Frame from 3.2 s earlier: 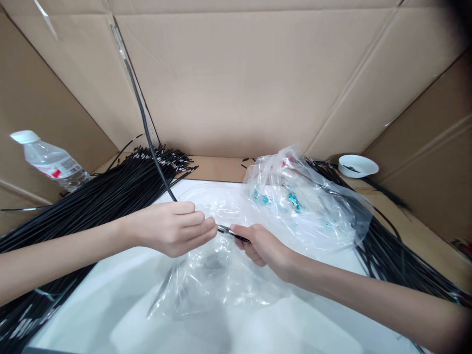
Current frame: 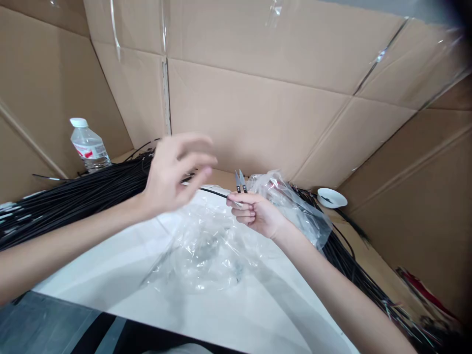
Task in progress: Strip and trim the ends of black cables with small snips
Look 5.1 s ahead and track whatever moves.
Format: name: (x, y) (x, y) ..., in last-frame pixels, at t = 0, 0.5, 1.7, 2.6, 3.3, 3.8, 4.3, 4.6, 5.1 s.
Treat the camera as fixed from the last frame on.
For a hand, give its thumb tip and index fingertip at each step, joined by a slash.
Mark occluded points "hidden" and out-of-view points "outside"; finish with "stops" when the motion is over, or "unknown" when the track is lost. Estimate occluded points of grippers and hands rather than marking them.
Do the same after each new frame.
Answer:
black cable: (147, 169) (152, 174) (153, 177) (151, 176) (148, 177) (145, 178) stops
small black snips: (241, 185) (242, 182) (256, 183) (254, 187) (248, 182) (248, 181) (251, 180) (252, 182) (244, 180)
left hand: (208, 168)/(209, 158) (231, 195)/(235, 195) (232, 191)/(231, 187) (224, 191)/(221, 186) (223, 184)/(221, 189) (221, 184)/(222, 182) (222, 185)/(222, 184) (222, 186)/(224, 184) (220, 186)/(221, 188)
right hand: (228, 197)/(238, 204) (231, 187)/(247, 201) (230, 188)/(238, 191) (230, 189)/(234, 192) (225, 180)/(229, 187) (226, 178)/(228, 185) (230, 177)/(230, 183) (227, 179)/(231, 183) (223, 180)/(227, 188)

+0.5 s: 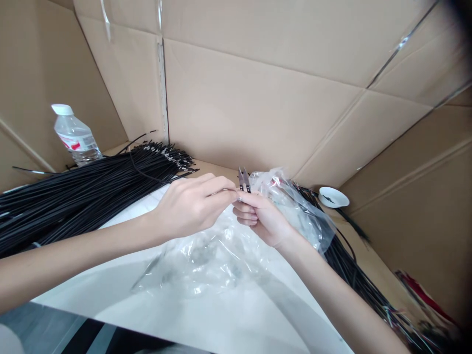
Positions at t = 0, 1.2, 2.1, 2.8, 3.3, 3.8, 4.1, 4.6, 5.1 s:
black cable: (140, 172) (142, 175) (140, 173) (137, 176) (132, 177) (134, 177) (133, 177) stops
small black snips: (244, 183) (259, 183) (257, 188) (250, 183) (251, 182) (254, 181) (255, 183) (246, 181) (247, 188)
left hand: (231, 198)/(236, 197) (232, 193)/(231, 187) (224, 192)/(220, 186) (222, 184)/(220, 189) (220, 184)/(221, 181) (221, 185)/(222, 183) (221, 186)/(223, 184) (219, 186)/(220, 188) (213, 203)/(218, 204)
right hand: (231, 189)/(249, 204) (231, 189)/(239, 192) (230, 190)/(234, 193) (225, 180)/(229, 187) (226, 178)/(228, 185) (231, 177)/(231, 183) (227, 179)/(231, 183) (222, 180)/(227, 189) (228, 201)/(234, 204)

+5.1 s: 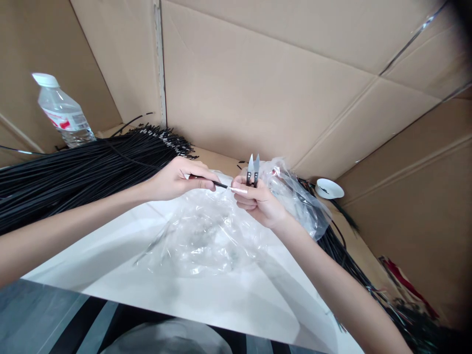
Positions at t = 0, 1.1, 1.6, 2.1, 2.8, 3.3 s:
black cable: (129, 160) hidden hidden hidden (134, 141) (135, 146)
small black snips: (252, 174) (236, 211) (234, 209) (229, 206) (224, 208) (222, 212)
right hand: (232, 187)/(237, 191) (233, 201)/(235, 223) (231, 200)/(234, 221) (226, 197)/(229, 219) (220, 201)/(229, 216) (217, 205)/(224, 217)

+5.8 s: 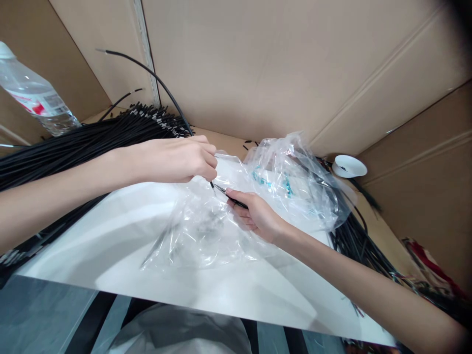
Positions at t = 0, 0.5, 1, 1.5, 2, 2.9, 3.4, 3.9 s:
black cable: hidden (186, 96) (192, 99) (193, 111) (191, 107) (189, 103) hidden hidden

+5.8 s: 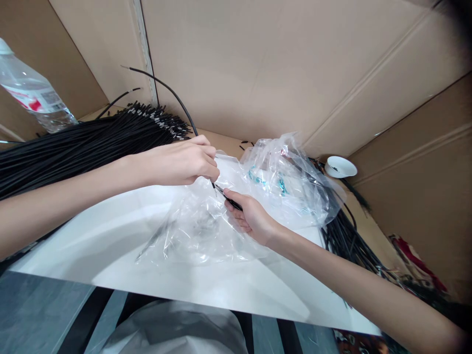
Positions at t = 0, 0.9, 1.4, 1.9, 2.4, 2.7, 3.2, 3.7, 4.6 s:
black cable: (182, 105) (141, 125) (141, 130) (163, 118) (179, 109) (188, 105) (185, 108) (185, 115) (143, 130)
left hand: (204, 169)/(210, 187) (197, 167)/(205, 179) (200, 165)/(207, 175) (198, 171)/(204, 188) (199, 173)/(204, 192) (199, 172)/(204, 193) (199, 174)/(204, 191) (199, 177)/(206, 192) (200, 171)/(205, 181)
right hand: (223, 189)/(234, 207) (221, 187)/(232, 205) (224, 186)/(233, 203) (225, 190)/(235, 208) (222, 193)/(235, 213) (221, 194)/(231, 210) (219, 194)/(229, 209) (224, 196)/(236, 211) (237, 211)/(248, 215)

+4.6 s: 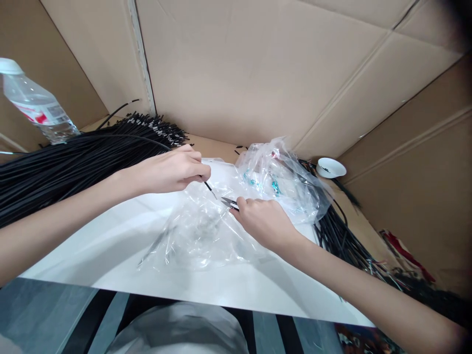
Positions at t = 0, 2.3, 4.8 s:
black cable: (144, 139) (111, 119) (201, 186)
small black snips: (232, 204) (276, 205) (316, 209)
crumpled clear plastic bag: (199, 224) (176, 197) (185, 180)
clear plastic bag with teal print: (284, 184) (273, 192) (269, 201)
left hand: (197, 175)/(201, 184) (169, 135)/(193, 135) unknown
right hand: (233, 211)/(243, 215) (264, 208)/(270, 206) (336, 206)/(312, 197)

